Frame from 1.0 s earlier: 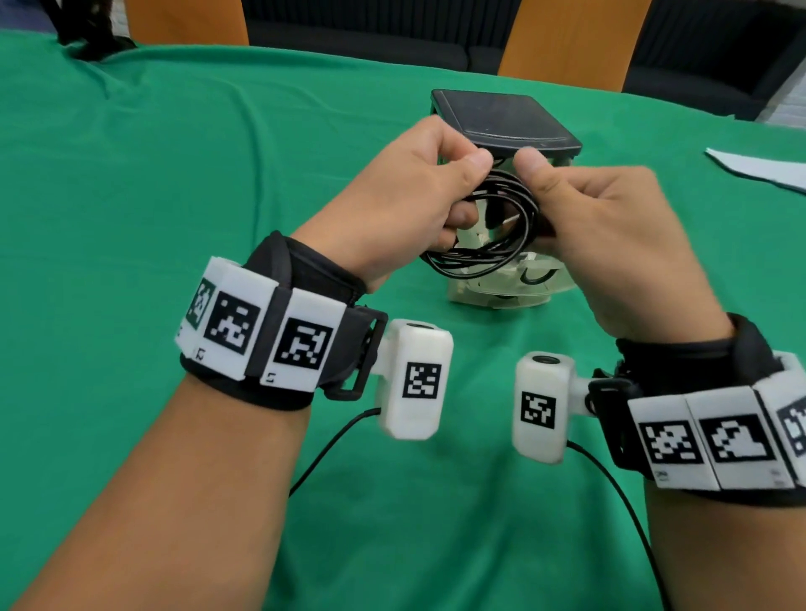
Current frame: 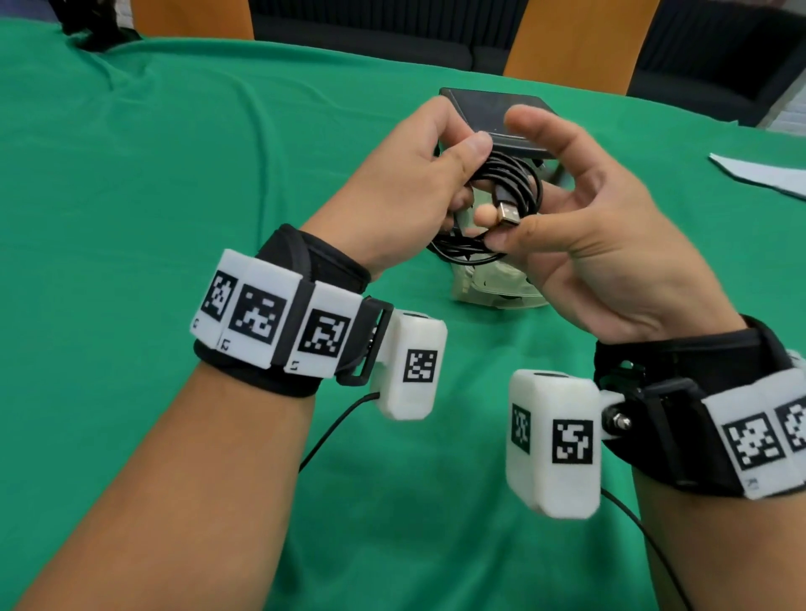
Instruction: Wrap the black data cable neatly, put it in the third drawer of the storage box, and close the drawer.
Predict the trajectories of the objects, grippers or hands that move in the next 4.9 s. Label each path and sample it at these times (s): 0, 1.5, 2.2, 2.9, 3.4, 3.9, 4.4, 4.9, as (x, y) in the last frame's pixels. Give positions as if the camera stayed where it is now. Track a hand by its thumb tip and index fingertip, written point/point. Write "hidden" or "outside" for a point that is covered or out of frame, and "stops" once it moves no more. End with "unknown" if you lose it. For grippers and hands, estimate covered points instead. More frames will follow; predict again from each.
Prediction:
coiled black data cable: (489, 208) (497, 209) (583, 156) (544, 179) (521, 195) (520, 185) (513, 170) hidden
translucent drawer with black handle: hidden hidden (537, 213) (537, 213) (537, 213) (525, 211) (515, 197) (498, 174)
left hand: (480, 141)/(468, 161) (492, 127)/(477, 184) (486, 172)/(489, 156) (496, 232)/(493, 170) (484, 241)/(495, 223) (488, 226)/(484, 212) (489, 258)/(505, 240) (493, 258)/(499, 236)
right hand: (496, 250)/(505, 124) (482, 190)/(468, 195) (622, 128)/(632, 123) (576, 151)/(587, 171) (554, 162)/(564, 190) (518, 228)/(523, 138) (511, 204)/(516, 141) (497, 175)/(521, 151)

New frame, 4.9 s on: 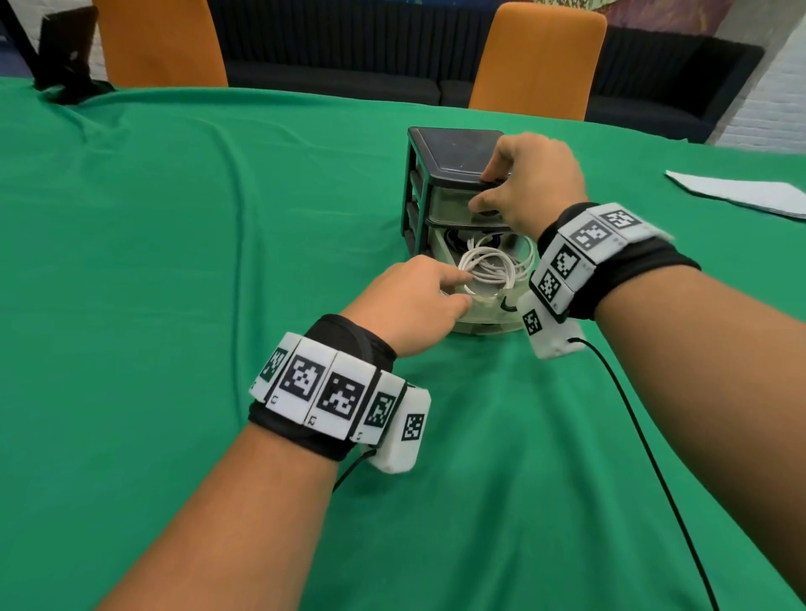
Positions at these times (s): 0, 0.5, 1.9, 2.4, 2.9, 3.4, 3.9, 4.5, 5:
translucent drawer with black handle: (469, 205) (488, 204) stops
translucent drawer with black handle: (491, 290) (491, 290) (487, 264) (477, 240) stops
translucent drawer with black handle: (487, 328) (487, 328) (487, 328) (487, 328) (492, 312) (478, 298) (473, 288) (465, 276) (466, 275)
left hand: (468, 290)/(474, 267) (448, 295)/(449, 259) (437, 188)/(470, 163) stops
right hand: (467, 208)/(487, 186) (498, 204)/(516, 153) (510, 270)/(535, 224) (494, 237)/(536, 216) (502, 308)/(525, 288) (499, 303)/(531, 243) (498, 287)/(521, 243) (484, 272)/(513, 240) (491, 273)/(513, 243)

